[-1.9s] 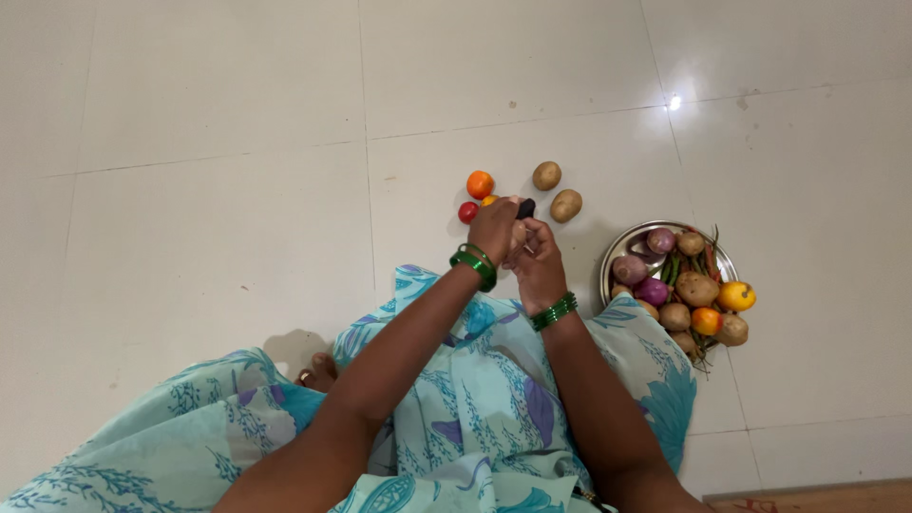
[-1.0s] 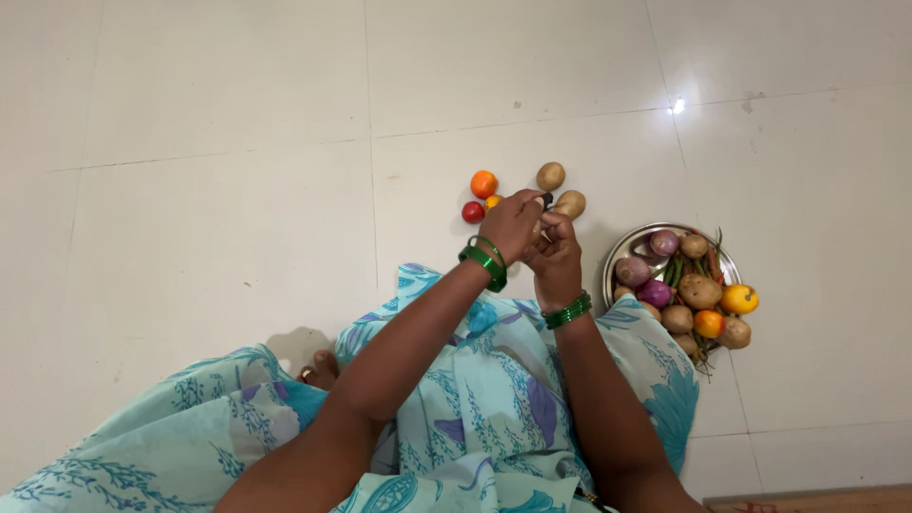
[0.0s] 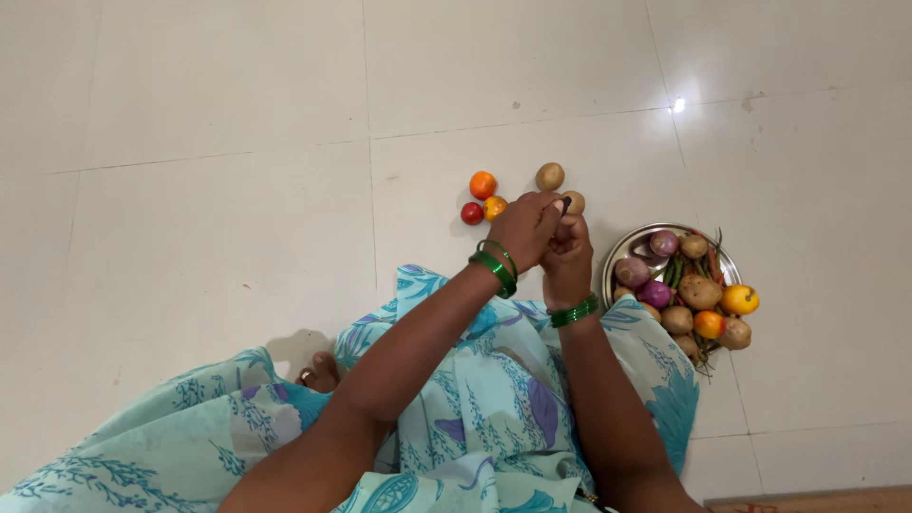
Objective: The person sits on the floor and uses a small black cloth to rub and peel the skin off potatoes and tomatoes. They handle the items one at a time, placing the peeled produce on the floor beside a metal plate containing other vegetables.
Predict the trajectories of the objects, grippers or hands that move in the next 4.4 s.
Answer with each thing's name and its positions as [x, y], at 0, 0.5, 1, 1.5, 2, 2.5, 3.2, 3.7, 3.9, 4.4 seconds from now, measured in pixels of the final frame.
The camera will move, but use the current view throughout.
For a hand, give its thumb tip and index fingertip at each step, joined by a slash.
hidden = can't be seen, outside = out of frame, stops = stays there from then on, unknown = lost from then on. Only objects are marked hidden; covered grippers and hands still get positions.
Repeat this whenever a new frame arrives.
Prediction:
small black cloth: [566, 205] [573, 205] [573, 215] [577, 210] stops
left hand: [559, 205]/[563, 201] [567, 206]/[568, 210] [566, 209]/[569, 202] [569, 208]/[574, 210] [567, 207]/[561, 220] [576, 211]/[575, 218] [568, 203]/[566, 213] [579, 210]/[579, 211] [576, 210]/[577, 210] [574, 208]/[572, 212]
right hand: [533, 237]/[550, 219] [549, 232]/[549, 218] [537, 236]/[553, 222] [546, 235]/[553, 219] [539, 241]/[558, 230] [547, 234]/[552, 219] [540, 241]/[565, 229] [561, 227]/[554, 222] [552, 232]/[558, 222] [550, 230]/[558, 225]

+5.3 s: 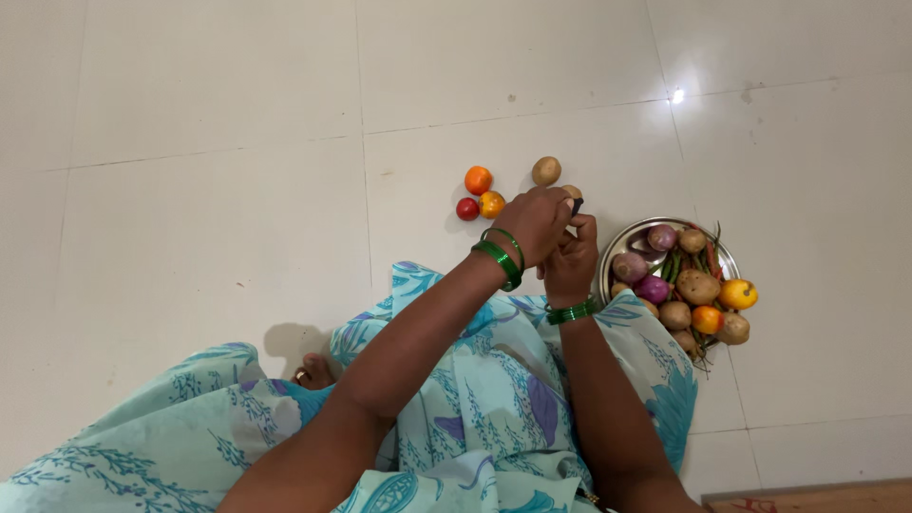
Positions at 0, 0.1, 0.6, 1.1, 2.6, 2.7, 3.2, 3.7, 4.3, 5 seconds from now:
small black cloth: [576, 205] [577, 205] [540, 179] [554, 190] [556, 185] [562, 189] [551, 193] [548, 188] [543, 186] [551, 190]
brown potato: hidden hidden [559, 213] [554, 218] [550, 221] [552, 222] [542, 224] [558, 213] [551, 219] [550, 222]
left hand: [570, 201]/[566, 208] [572, 202]/[568, 209] [524, 168]/[536, 169] [534, 187]/[560, 192] [553, 189]/[561, 184] [555, 192]/[562, 186] [540, 186]/[555, 192] [546, 195]/[553, 192] [536, 189]/[547, 197] [546, 193]/[552, 205]
right hand: [545, 228]/[560, 225] [549, 227]/[559, 223] [569, 225]/[574, 195] [535, 234]/[574, 214] [546, 230]/[556, 201] [545, 231]/[556, 203] [541, 240]/[552, 209] [553, 229]/[565, 202] [563, 228]/[562, 204] [559, 232]/[550, 205]

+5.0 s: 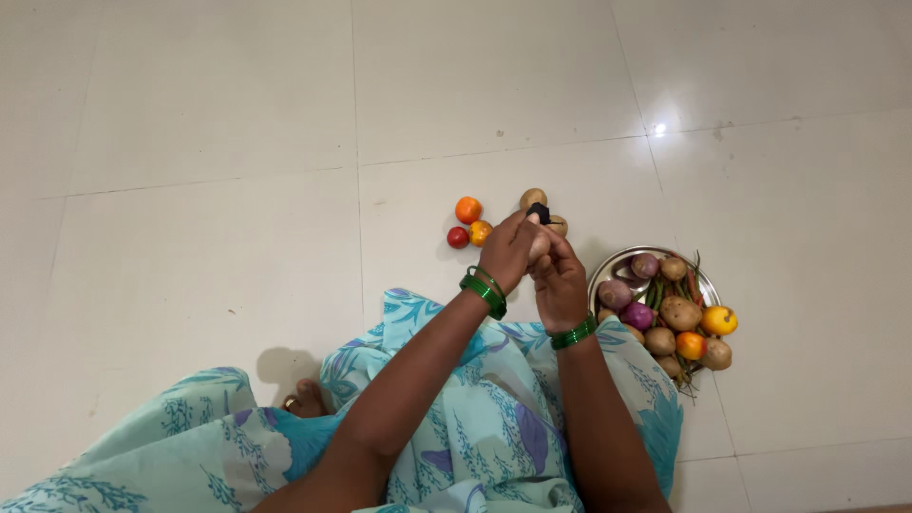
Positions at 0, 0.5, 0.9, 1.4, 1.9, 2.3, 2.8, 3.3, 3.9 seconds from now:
right hand: [547, 255]/[537, 228] [555, 248]/[547, 227] [552, 252]/[551, 234] [519, 274]/[528, 237] [540, 264]/[546, 238] [549, 269]/[542, 236] [552, 262]/[553, 241] [557, 263]/[552, 237] [548, 271]/[546, 238]

